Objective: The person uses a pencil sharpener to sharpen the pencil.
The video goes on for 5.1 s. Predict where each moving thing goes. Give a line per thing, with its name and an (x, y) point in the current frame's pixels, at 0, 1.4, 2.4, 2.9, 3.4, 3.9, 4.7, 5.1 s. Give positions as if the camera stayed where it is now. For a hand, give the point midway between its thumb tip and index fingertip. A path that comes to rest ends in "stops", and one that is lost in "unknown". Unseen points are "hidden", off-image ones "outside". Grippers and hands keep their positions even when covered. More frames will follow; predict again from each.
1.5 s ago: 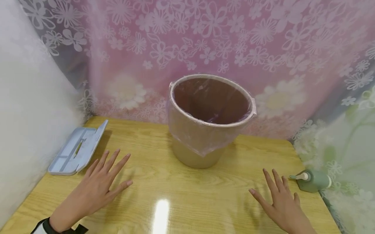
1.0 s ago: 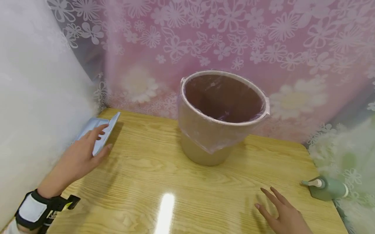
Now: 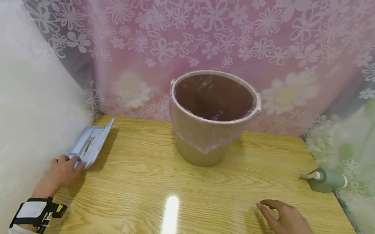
light blue pencil case: (91, 144) (127, 171) (144, 174) (159, 170) (161, 170) (160, 173) (167, 179) (168, 180)
short yellow pencil: (87, 146) (125, 183) (141, 187) (156, 184) (157, 183) (157, 185) (165, 188) (164, 188)
left hand: (84, 162) (138, 183) (141, 192) (154, 190) (152, 178) (155, 182) (164, 192) (161, 189)
right hand: (260, 203) (259, 207) (261, 208) (257, 200) (266, 198) (286, 197) (330, 168) (330, 165)

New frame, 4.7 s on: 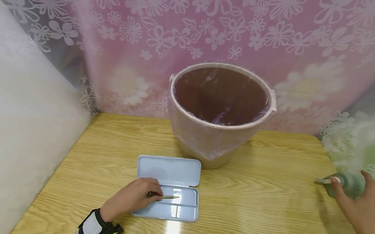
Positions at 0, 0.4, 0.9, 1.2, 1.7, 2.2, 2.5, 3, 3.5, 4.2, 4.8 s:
short yellow pencil: (165, 197) (164, 197) (171, 179) (168, 156) (170, 164) (172, 170) (172, 174) (179, 179) (180, 185) (183, 191) (199, 193)
green hand-crank pencil sharpener: (345, 185) (345, 185) (346, 185) (343, 184) (339, 184) (336, 182) (331, 179) (279, 188) (239, 203) (225, 200) (222, 200)
left hand: (164, 199) (162, 197) (170, 184) (173, 161) (173, 169) (173, 176) (174, 180) (180, 185) (180, 190) (185, 195) (201, 198)
right hand: (354, 175) (354, 170) (359, 169) unknown

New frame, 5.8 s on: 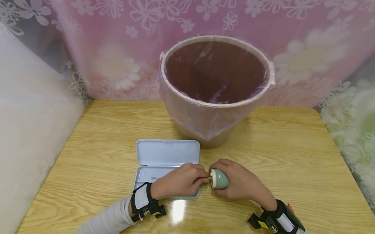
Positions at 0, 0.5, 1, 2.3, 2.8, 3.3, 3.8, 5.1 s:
left hand: (210, 183) (209, 183) (204, 181) (198, 181) (205, 175) (219, 177) (224, 178) (221, 182)
right hand: (213, 183) (212, 181) (213, 180) (212, 179) (208, 177) (215, 176) (225, 181) (237, 181)

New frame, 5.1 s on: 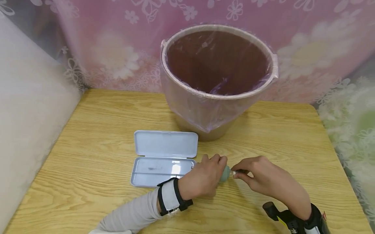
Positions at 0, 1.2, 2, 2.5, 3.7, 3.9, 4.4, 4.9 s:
right hand: (235, 174) (234, 161) (231, 161) (230, 171) (235, 196) (237, 193) (236, 167) (235, 164)

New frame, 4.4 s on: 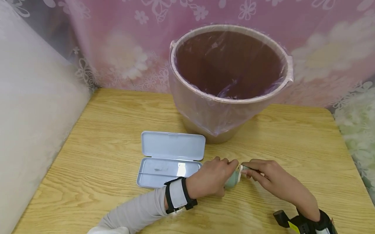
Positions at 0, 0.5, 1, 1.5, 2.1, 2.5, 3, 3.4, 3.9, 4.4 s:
right hand: (244, 172) (243, 169) (240, 169) (239, 192) (245, 191) (244, 172) (240, 179) (243, 198) (244, 181) (238, 170)

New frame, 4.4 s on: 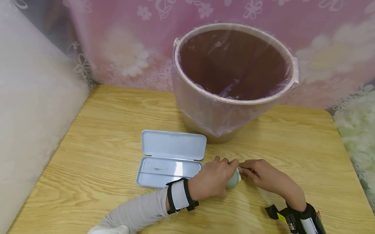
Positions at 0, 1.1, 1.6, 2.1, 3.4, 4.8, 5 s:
right hand: (239, 170) (246, 174) (240, 168) (240, 182) (243, 173) (241, 177) (243, 186)

